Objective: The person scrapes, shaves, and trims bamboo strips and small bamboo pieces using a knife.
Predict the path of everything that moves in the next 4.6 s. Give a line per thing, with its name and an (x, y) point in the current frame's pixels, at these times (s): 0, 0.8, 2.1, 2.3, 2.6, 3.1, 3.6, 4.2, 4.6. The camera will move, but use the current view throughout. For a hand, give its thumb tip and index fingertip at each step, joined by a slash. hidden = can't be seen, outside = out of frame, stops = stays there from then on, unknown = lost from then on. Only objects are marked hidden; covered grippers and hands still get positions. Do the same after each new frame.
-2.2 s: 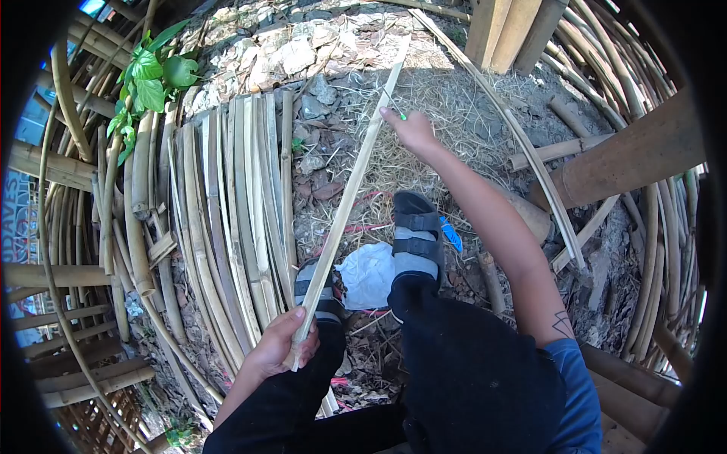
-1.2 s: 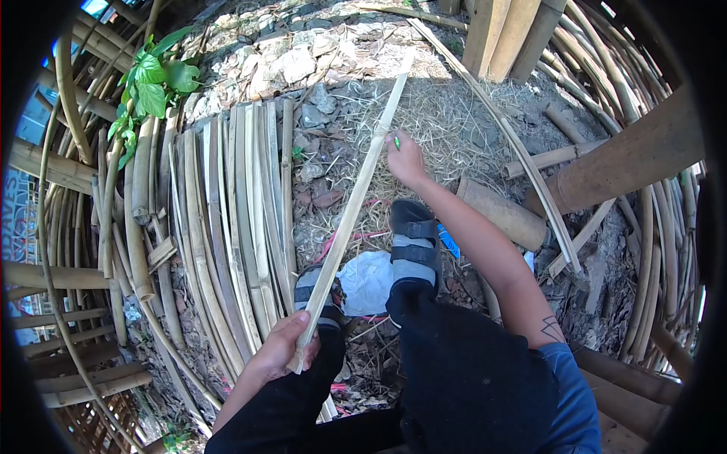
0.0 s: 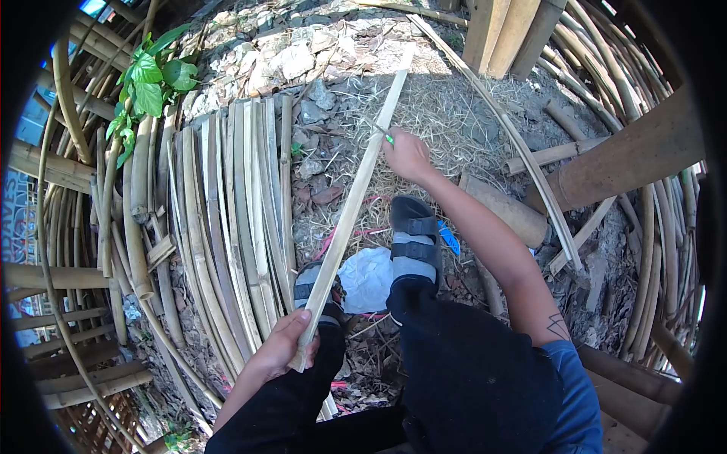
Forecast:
long flat pale bamboo strip: (352, 207) (346, 205) (331, 218) (329, 219) (334, 218) (333, 217) (331, 216) (338, 209) (341, 205)
small knife with green handle: (387, 136) (428, 158) (325, 294) (349, 237) (319, 304) (330, 280) (350, 254) (333, 264) (345, 227)
left hand: (307, 308)/(314, 332) (293, 300)/(327, 324) (265, 289)/(314, 329) (265, 292)/(310, 332) (271, 292)/(319, 331) (268, 295)/(320, 330) (291, 297)/(317, 330) (307, 309)/(317, 332) (308, 309)/(317, 332)
right hand: (386, 141)/(391, 138) (418, 166)/(436, 155) (321, 292)/(344, 308) (344, 239)/(360, 262) (314, 302)/(343, 317) (326, 278)/(354, 293) (344, 253)/(367, 267) (330, 262)/(354, 277) (340, 222)/(361, 239)

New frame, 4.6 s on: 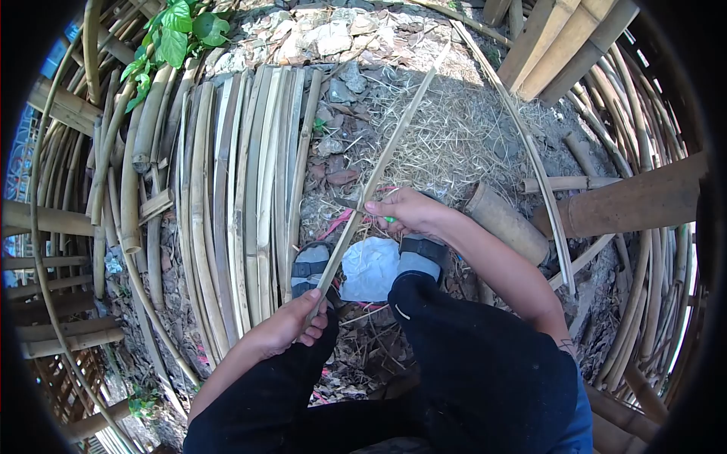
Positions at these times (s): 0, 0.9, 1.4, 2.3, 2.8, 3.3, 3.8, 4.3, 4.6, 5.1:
small knife with green handle: (367, 210) (432, 128) (407, 159) (348, 262) (340, 270) (343, 258) (356, 240) (370, 207) (385, 184) (398, 154)
right hand: (364, 205)/(381, 225) (428, 128)/(435, 145) (411, 158)/(405, 176) (346, 263)/(374, 279) (338, 273)/(372, 280) (341, 264)/(374, 268) (349, 247)/(384, 254) (367, 214)/(398, 227) (381, 185)/(414, 206) (393, 156)/(423, 179)

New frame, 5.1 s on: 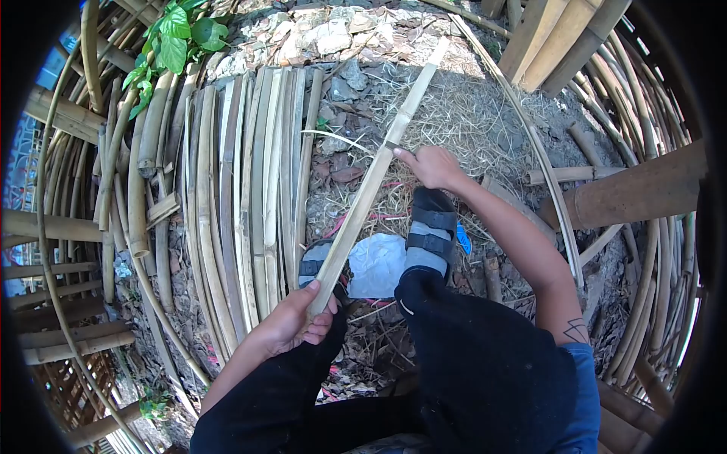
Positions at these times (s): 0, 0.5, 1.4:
small knife with green handle: (401, 150) (404, 137) (429, 112)
right hand: (396, 152)/(426, 174) (401, 139)/(430, 162) (426, 108)/(429, 134)

